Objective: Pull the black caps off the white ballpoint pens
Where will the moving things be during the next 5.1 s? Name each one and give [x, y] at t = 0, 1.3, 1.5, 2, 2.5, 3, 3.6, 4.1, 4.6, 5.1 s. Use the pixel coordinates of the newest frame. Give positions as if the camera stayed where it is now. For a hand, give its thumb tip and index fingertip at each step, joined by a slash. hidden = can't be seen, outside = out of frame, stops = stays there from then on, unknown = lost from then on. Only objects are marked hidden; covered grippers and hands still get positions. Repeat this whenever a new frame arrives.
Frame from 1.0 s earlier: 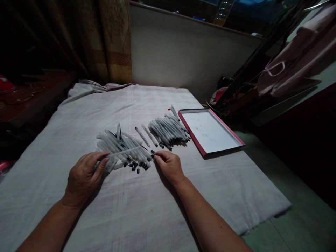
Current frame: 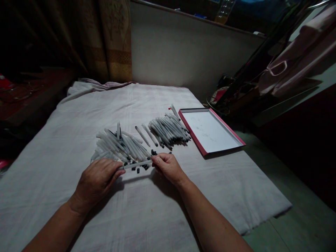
white ballpoint pen: [135, 165] [133, 168] [132, 168] [132, 165] [134, 172] [145, 147] hidden hidden hidden hidden
left hand: [123, 172]/[122, 168] [122, 172]/[120, 177] [120, 169]/[109, 184] [117, 161]/[113, 181] [124, 177]/[124, 172] [102, 159]/[98, 176] [95, 153]/[95, 151] stops
right hand: [149, 156]/[153, 168] [149, 164]/[149, 170] [146, 165]/[146, 171] [145, 164]/[143, 165] [144, 173]/[147, 182] [156, 155]/[153, 155] [148, 156]/[146, 151] [156, 149]/[153, 146] [153, 144]/[153, 145] [151, 142]/[153, 141]

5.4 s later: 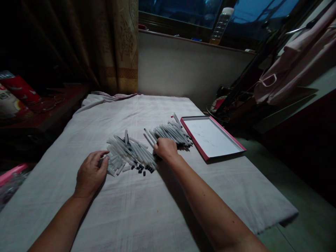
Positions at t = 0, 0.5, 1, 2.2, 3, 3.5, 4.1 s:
white ballpoint pen: [150, 141] [128, 164] [139, 167] [142, 169] [143, 169] [143, 169] [140, 169]
left hand: [107, 157]/[108, 152] [131, 164]/[133, 164] [138, 174]/[137, 170] [138, 176]/[138, 170] [139, 176]/[138, 170] [137, 176]/[136, 173] [136, 175]/[134, 170]
right hand: [156, 145]/[157, 146] [142, 176]/[140, 178] [151, 160]/[151, 169] [150, 166]/[147, 163] [149, 169]/[146, 165] [153, 166]/[150, 166] [162, 162]/[159, 162]

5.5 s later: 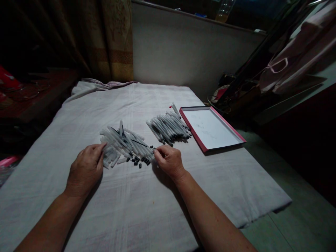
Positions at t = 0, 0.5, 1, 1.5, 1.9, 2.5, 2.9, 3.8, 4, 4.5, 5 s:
left hand: [102, 153]/[106, 144] [112, 154]/[107, 142] [117, 157]/[110, 142] [117, 157]/[113, 143] [103, 152]/[105, 139] [109, 142]/[107, 133] [113, 148]/[108, 138] [133, 167]/[130, 163] stops
right hand: [155, 150]/[154, 156] [140, 157]/[142, 145] [131, 144]/[130, 135] [156, 139]/[152, 136] [176, 143]/[174, 142] [171, 144]/[170, 144] [175, 141]/[172, 143] [158, 153]/[158, 159] stops

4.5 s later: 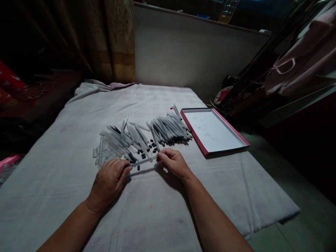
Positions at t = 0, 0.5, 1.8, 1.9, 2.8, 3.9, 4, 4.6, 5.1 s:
white ballpoint pen: [143, 161] [142, 161] [100, 145] [99, 145] [104, 145] [98, 142] [100, 146] [105, 143] [121, 154]
thin black pen refill: hidden hidden [156, 144] [157, 140] [113, 157] [109, 156] [114, 157] [137, 133] [133, 143]
left hand: [130, 169]/[129, 166] [129, 168]/[128, 166] [104, 158]/[105, 156] [99, 155]/[100, 154] [114, 154]/[115, 155] [110, 153]/[112, 155] [111, 154]/[113, 155] [105, 153]/[114, 155] [120, 160]/[121, 160]
right hand: [155, 154]/[157, 159] [155, 154]/[157, 159] [171, 144]/[172, 144] [171, 143]/[173, 144] [132, 166]/[131, 165] [142, 159]/[138, 158] [135, 164]/[132, 163] [143, 144]/[140, 149] [137, 146]/[139, 151]

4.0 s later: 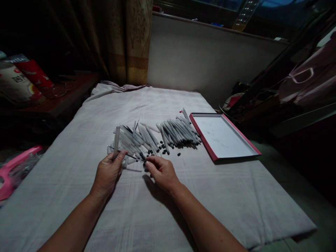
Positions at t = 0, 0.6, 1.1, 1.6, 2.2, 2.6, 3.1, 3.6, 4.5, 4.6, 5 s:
white ballpoint pen: [117, 143] [121, 141] [134, 152] [149, 160] [151, 151] [146, 144] [164, 138] [163, 136] [164, 140] [161, 142] [161, 142]
thin black pen refill: [128, 155] [149, 133] [146, 143] hidden hidden hidden hidden hidden hidden hidden hidden
left hand: [127, 151]/[126, 153] [122, 149]/[127, 153] [133, 158]/[133, 158] [143, 168]/[140, 170] [138, 159]/[140, 151] [132, 159]/[139, 149] [133, 159]/[138, 152] [134, 159]/[138, 153] stops
right hand: [147, 163]/[143, 161] [153, 145]/[151, 149] [150, 146]/[150, 150] [155, 149]/[154, 155] [162, 144]/[163, 148] [150, 139]/[149, 140] [170, 143]/[166, 144] [167, 148]/[169, 151] [167, 154]/[168, 155] stops

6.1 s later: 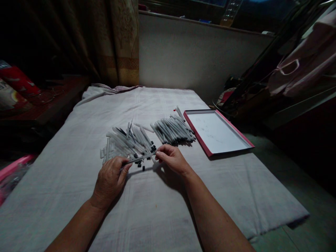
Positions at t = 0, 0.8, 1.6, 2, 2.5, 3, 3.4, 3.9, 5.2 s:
white ballpoint pen: [140, 159] [143, 159] [143, 160] [143, 159] [144, 160] [145, 160] [145, 161] [144, 161] [127, 152]
left hand: [130, 165]/[128, 163] [132, 167]/[130, 168] [133, 167]/[131, 169] [133, 168]/[131, 169] [133, 168]/[131, 170] [133, 168]/[131, 172] [133, 168]/[131, 174] [132, 168]/[131, 172] [121, 159]/[119, 158]
right hand: [154, 153]/[157, 155] [157, 152]/[154, 151] [156, 152]/[155, 153] [155, 155]/[155, 151] [155, 155]/[155, 153] [157, 155]/[157, 154] [156, 154]/[156, 152] [162, 150]/[161, 151] [169, 140]/[168, 140]

